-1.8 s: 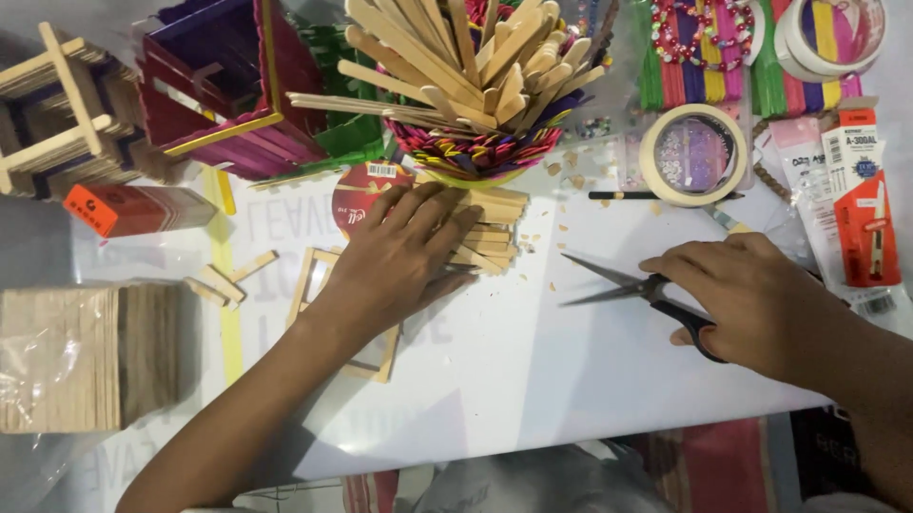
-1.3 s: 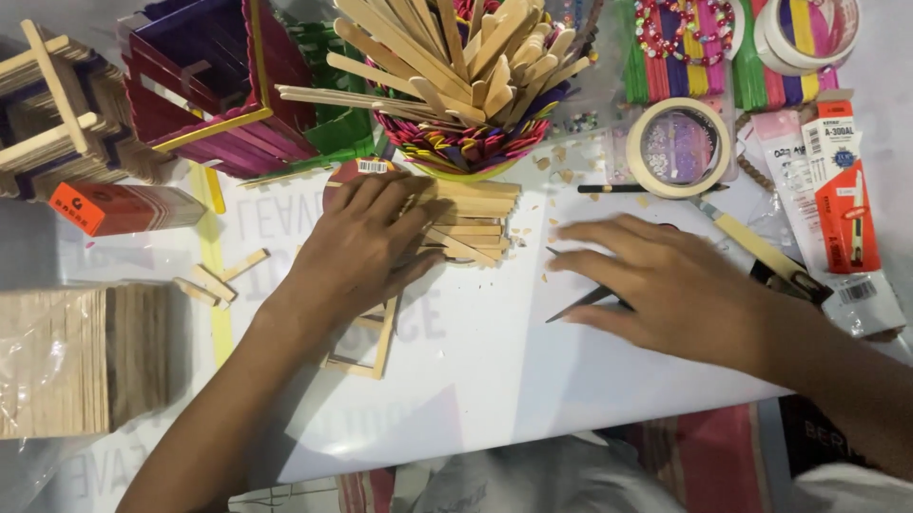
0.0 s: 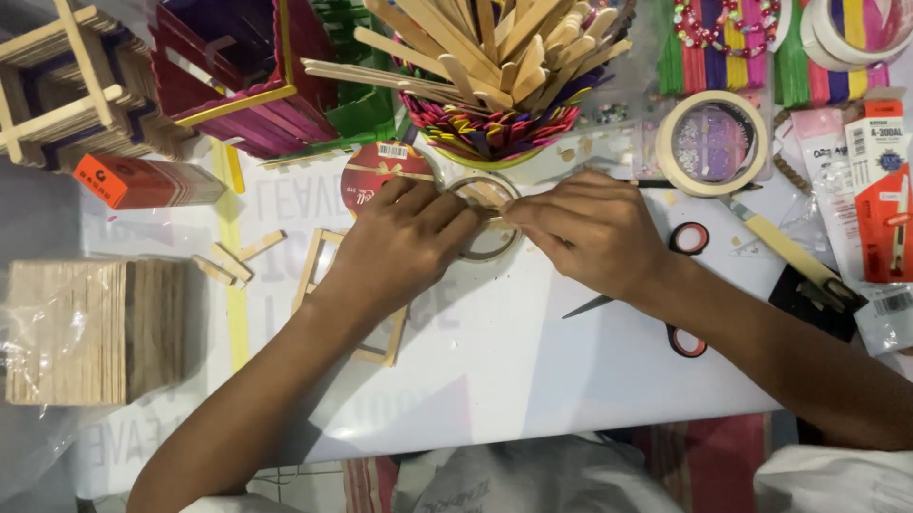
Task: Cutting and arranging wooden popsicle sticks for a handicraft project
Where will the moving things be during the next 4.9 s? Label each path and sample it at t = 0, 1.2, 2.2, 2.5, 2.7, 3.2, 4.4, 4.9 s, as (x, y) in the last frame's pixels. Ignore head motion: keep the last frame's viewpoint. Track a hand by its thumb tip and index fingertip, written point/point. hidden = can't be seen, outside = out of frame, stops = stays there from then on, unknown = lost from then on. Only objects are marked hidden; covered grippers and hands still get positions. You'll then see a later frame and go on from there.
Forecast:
small stack of trimmed popsicle sticks: (492, 217) (585, 271) (587, 294) (583, 284) (585, 281) (583, 286) (593, 280) (590, 291)
left hand: (471, 211)/(465, 225) (579, 290)/(591, 274) (581, 281)/(591, 270) (585, 284)/(590, 273) (581, 282)/(582, 273) (571, 284)/(569, 278) (585, 311)/(587, 308) (567, 285)/(543, 291)
right hand: (513, 213)/(507, 218) (598, 278)/(599, 241) (580, 294)/(577, 280) (582, 284)/(578, 265) (582, 281)/(584, 256) (567, 278)/(574, 274) (614, 246)/(599, 246) (589, 295)/(581, 278)

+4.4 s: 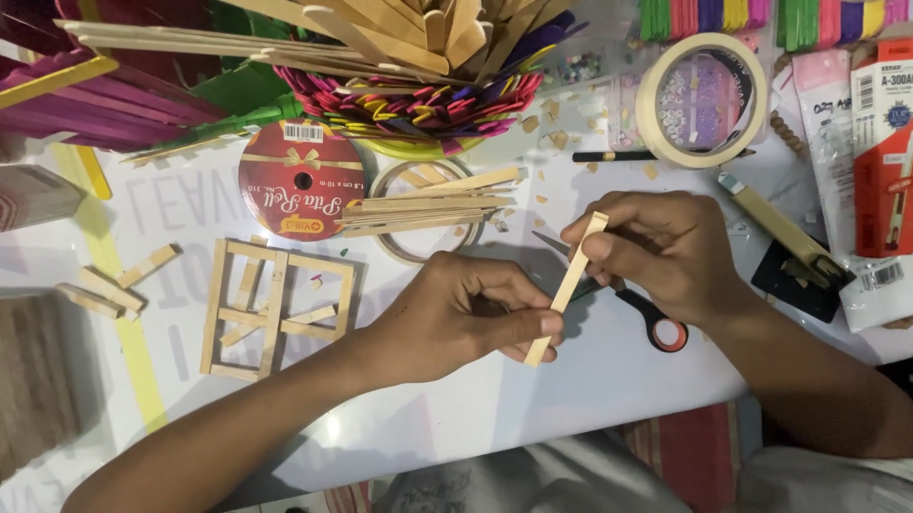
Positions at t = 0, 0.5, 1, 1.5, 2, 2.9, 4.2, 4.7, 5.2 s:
black scissors with red-lined handles: (616, 288) (616, 288) (616, 288) (616, 288) (647, 323) (700, 328) (591, 383) (583, 372) (581, 351)
small stack of trimmed popsicle sticks: (566, 288) (563, 306) (552, 322) (515, 301) (513, 309) (535, 307) (549, 339) (548, 332) (552, 315)
left hand: (558, 330)/(560, 323) (536, 299)/(509, 304) (557, 329)/(563, 342) (530, 287)/(554, 303) (526, 294)/(567, 289) (532, 315)/(557, 330) (535, 346)/(562, 371) (534, 340)/(560, 363) (539, 317)/(563, 340)
right hand: (591, 245)/(572, 242) (563, 317)/(552, 292) (572, 320)/(552, 297) (640, 314)/(618, 231) (707, 343)/(652, 291) (733, 352)/(716, 279) (640, 442)/(606, 325) (631, 438)/(603, 322) (631, 426)/(596, 316)

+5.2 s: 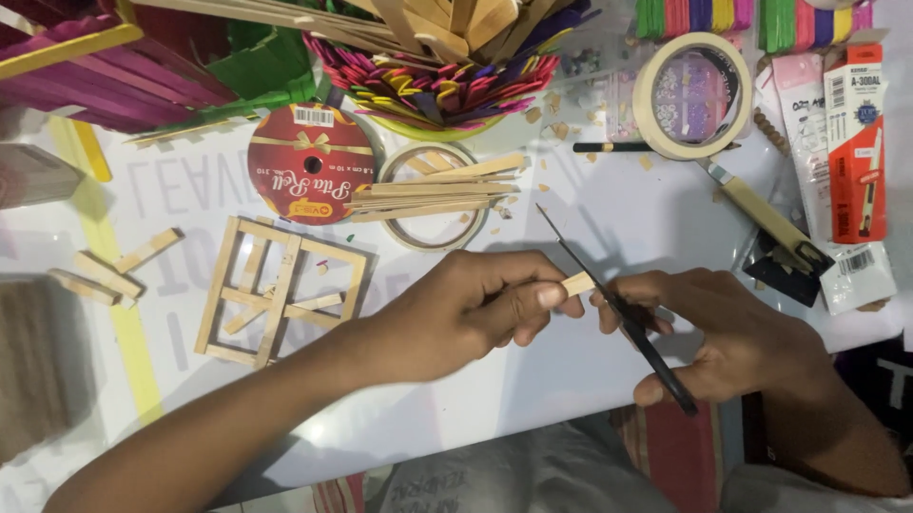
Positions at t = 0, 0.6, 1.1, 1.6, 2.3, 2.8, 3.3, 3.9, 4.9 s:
black scissors with red-lined handles: (613, 302) (611, 303) (610, 311) (627, 306) (658, 204) stops
small stack of trimmed popsicle sticks: (565, 289) (572, 288) (579, 305) (582, 299) (518, 255) (546, 257) (537, 274) (542, 300) (510, 225)
left hand: (554, 290)/(574, 315) (541, 297)/(546, 321) (529, 317)/(584, 323) (546, 303)/(561, 319) (526, 238)/(554, 236) (530, 268)/(557, 243) (528, 279)/(539, 262) (532, 296)/(546, 300) (513, 241)/(512, 211)
right hand: (635, 401)/(599, 298) (623, 400)/(599, 309) (633, 423)/(594, 305) (610, 392)/(608, 307) (618, 312)/(640, 186) (534, 291)/(557, 229) (534, 298)/(541, 272) (539, 220)/(532, 197) (603, 217)/(617, 201)

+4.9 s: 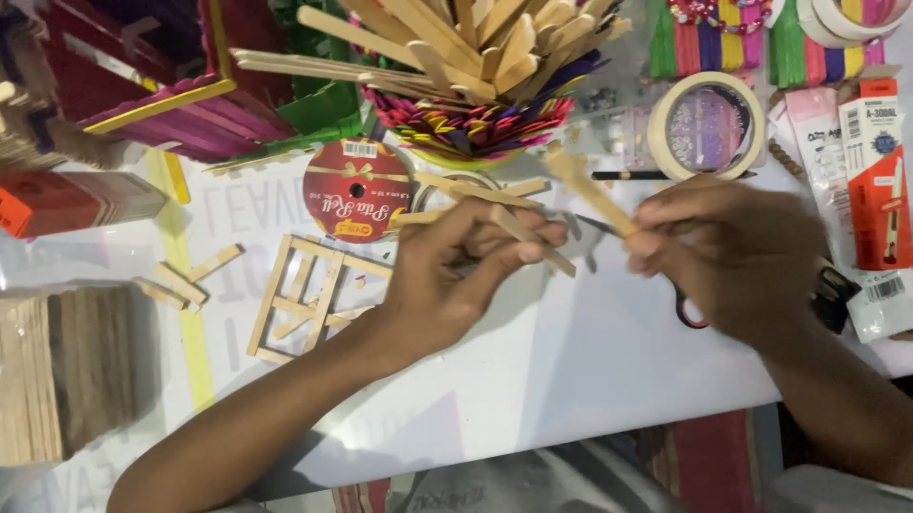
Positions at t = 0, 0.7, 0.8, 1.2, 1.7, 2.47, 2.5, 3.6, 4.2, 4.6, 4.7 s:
small stack of trimmed popsicle sticks: (532, 241) (527, 234) (535, 243) (537, 242) (541, 258) (535, 255) (535, 255) (625, 284) (586, 306) (585, 312) (589, 321)
trimmed wooden popsicle stick: (593, 195) (538, 242) hidden hidden hidden hidden hidden hidden hidden hidden hidden
left hand: (535, 255)/(534, 229) (536, 247)/(539, 207) (536, 247)/(542, 210) (536, 235)/(539, 192) (542, 248)/(534, 176) (530, 233)/(529, 182) (531, 234)/(530, 183) (561, 280)/(541, 274) (547, 296)/(556, 293) (563, 316)/(561, 305) (567, 340)/(564, 317)
right hand: (620, 237)/(633, 223) (566, 266)/(561, 262) (565, 267)/(564, 259) (560, 314)/(565, 284) (557, 318)/(563, 293) (566, 338)/(556, 324) (565, 338)/(556, 324) (650, 286)/(647, 278) (574, 311)/(576, 290) (578, 318)/(570, 302) (581, 331)/(571, 319)

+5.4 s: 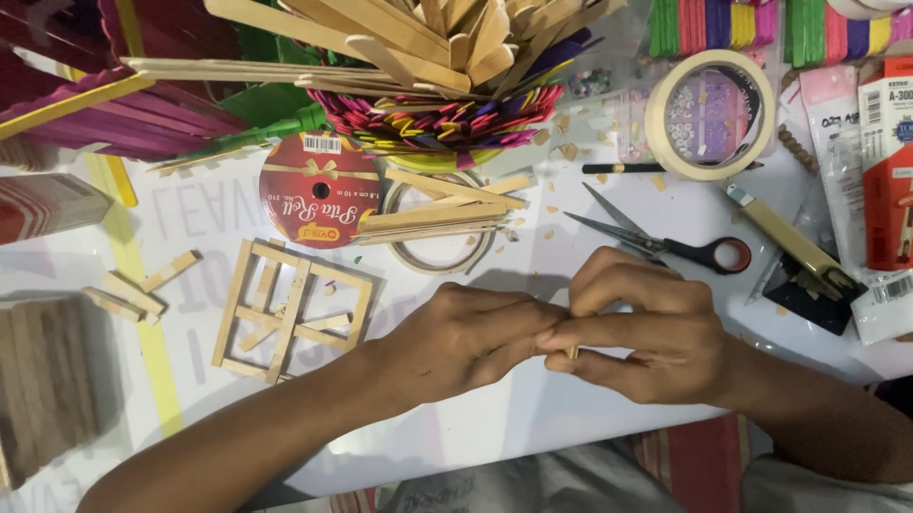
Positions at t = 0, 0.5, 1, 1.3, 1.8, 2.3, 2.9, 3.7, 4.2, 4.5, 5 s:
small stack of trimmed popsicle sticks: (572, 349) (571, 345) (561, 311) (552, 305) (563, 306) (574, 304) (571, 330) (575, 330) (573, 332) (578, 333) (539, 266)
left hand: (546, 339)/(560, 328) (553, 343)/(553, 327) (555, 325)/(562, 298) (544, 311)/(521, 306) (522, 301)/(526, 305) (541, 297)/(547, 296) (533, 307)/(541, 312) (533, 308)/(558, 313) (547, 318)/(538, 321) (558, 335)/(547, 331) (525, 285)/(536, 293)
right hand: (548, 361)/(542, 331) (550, 356)/(541, 328) (557, 333)/(575, 326) (546, 322)/(559, 316) (552, 318)/(577, 305) (568, 320)/(594, 312) (579, 348)/(575, 329) (574, 345)/(588, 336) (581, 347)/(590, 345) (572, 354)/(603, 340) (677, 184)/(667, 127)

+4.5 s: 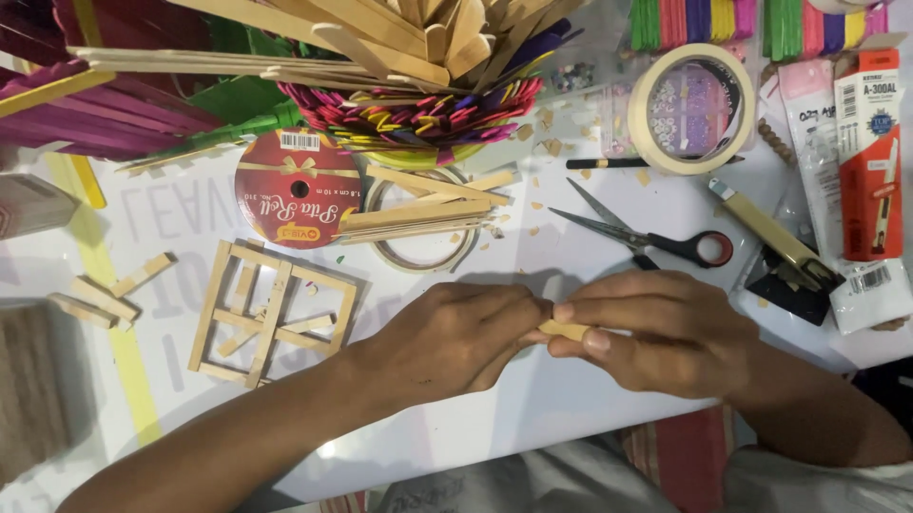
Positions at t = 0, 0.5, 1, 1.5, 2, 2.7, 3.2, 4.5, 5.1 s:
cream masking tape roll: (692, 108) (694, 105) (584, 257) (529, 261) (532, 271) (543, 299) (560, 367) (529, 320) (533, 275)
small stack of trimmed popsicle sticks: (564, 329) (523, 262) (518, 338) (533, 363) (525, 363) (524, 384) (524, 363) (541, 355) (535, 348)
left hand: (544, 332)/(533, 327) (510, 281)/(522, 290) (570, 383)/(552, 288) (551, 338)/(507, 332) (548, 340)/(509, 332) (552, 393)/(525, 344) (536, 338)/(559, 323) (534, 338)/(556, 318) (557, 329)/(565, 291)
right hand: (558, 350)/(589, 335) (661, 178)/(650, 120) (596, 333)/(630, 259) (565, 302)/(578, 286) (610, 277)/(602, 273) (576, 308)/(591, 293) (590, 363)/(573, 357) (572, 332)/(583, 305) (587, 324)/(582, 313)

